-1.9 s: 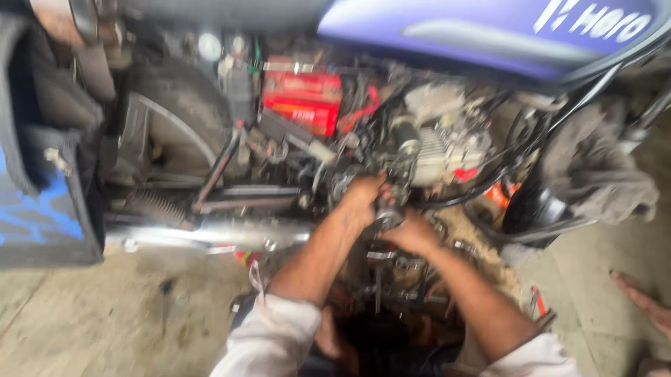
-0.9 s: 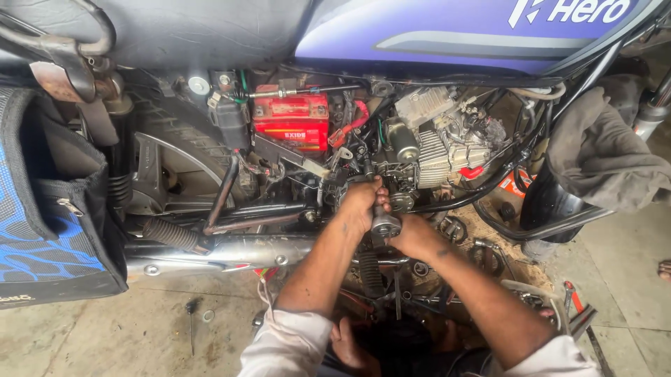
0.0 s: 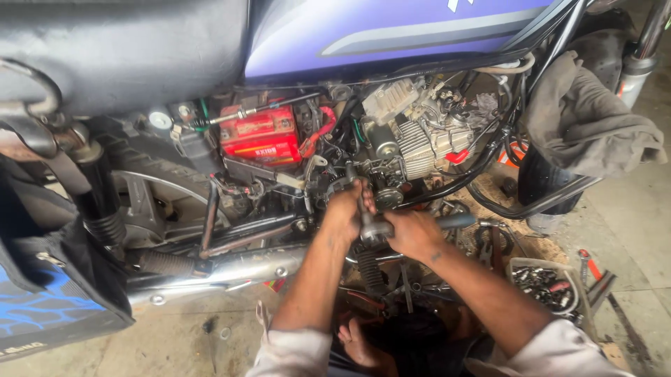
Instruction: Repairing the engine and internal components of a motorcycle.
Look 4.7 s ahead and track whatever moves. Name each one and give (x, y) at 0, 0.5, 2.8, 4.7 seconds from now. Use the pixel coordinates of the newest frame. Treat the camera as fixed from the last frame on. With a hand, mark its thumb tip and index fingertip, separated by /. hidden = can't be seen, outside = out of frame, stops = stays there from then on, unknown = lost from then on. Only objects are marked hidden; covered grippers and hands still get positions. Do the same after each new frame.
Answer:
ratchet wrench with socket extension: (380, 229) (524, 291) (612, 372) (638, 367)
left hand: (359, 184)/(366, 188) (391, 208)/(394, 194) (366, 211)/(360, 202) (350, 343)/(334, 337)
right hand: (395, 241)/(392, 227) (491, 293)/(503, 287) outside (598, 367)/outside

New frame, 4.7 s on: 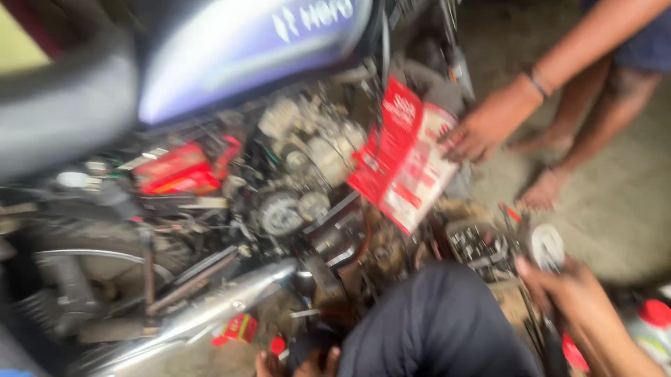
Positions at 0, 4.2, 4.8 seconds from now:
left hand: (336, 347)/(321, 349) (320, 323)/(313, 320) (310, 333)/(305, 329)

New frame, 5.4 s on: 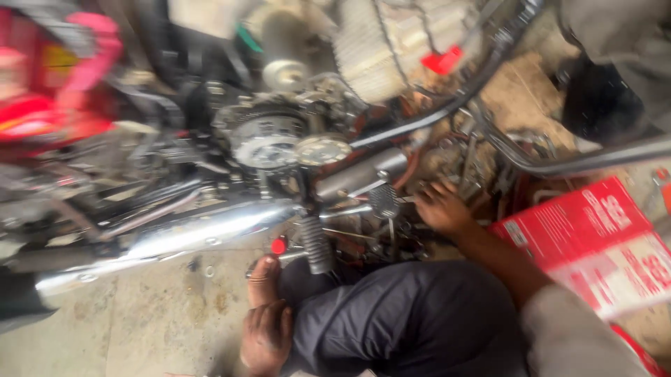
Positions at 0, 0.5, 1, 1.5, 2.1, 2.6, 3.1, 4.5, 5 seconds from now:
long steel spanner: (417, 199) (531, 226) (313, 60) (303, 54) (282, 65) (284, 57) (269, 57) (263, 65) (260, 53)
left hand: (286, 310)/(283, 302) (294, 313)/(285, 307) (302, 306)/(291, 296) (314, 302)/(300, 292) (319, 297)/(306, 287) (310, 304)/(298, 293) (303, 308)/(292, 296) (249, 265)/(266, 258) (320, 298)/(309, 289)
right hand: (419, 206)/(417, 193) (571, 227)/(566, 227) (359, 3)/(359, 9) (325, 9)/(325, 4) (305, 39)/(307, 14) (306, 23)/outside (287, 20)/outside (281, 34)/outside (277, 22)/outside

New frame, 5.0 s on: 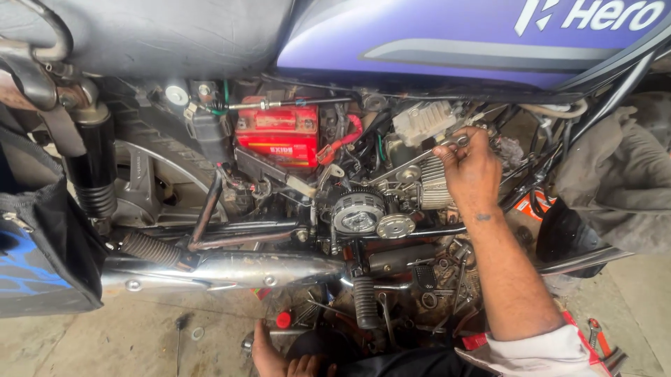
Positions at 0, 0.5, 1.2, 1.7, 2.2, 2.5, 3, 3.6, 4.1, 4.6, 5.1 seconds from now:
left hand: (326, 371)/(315, 360) (334, 366)/(325, 353) (335, 368)/(325, 354) (370, 222)/(350, 192) (380, 220)/(355, 182) (380, 223)/(361, 181) (382, 215)/(363, 182) (306, 218)/(301, 215) (293, 197)/(263, 195) (299, 203)/(266, 203) (301, 202)/(268, 207)
right hand: (435, 150)/(459, 136) (437, 145)/(461, 133) (437, 147)/(461, 134) (435, 149)/(461, 133) (416, 166)/(449, 140) (411, 165)/(466, 131) (402, 168)/(461, 128) (405, 164)/(463, 127) (405, 163)/(462, 127) (406, 163)/(463, 126) (408, 162)/(463, 121)

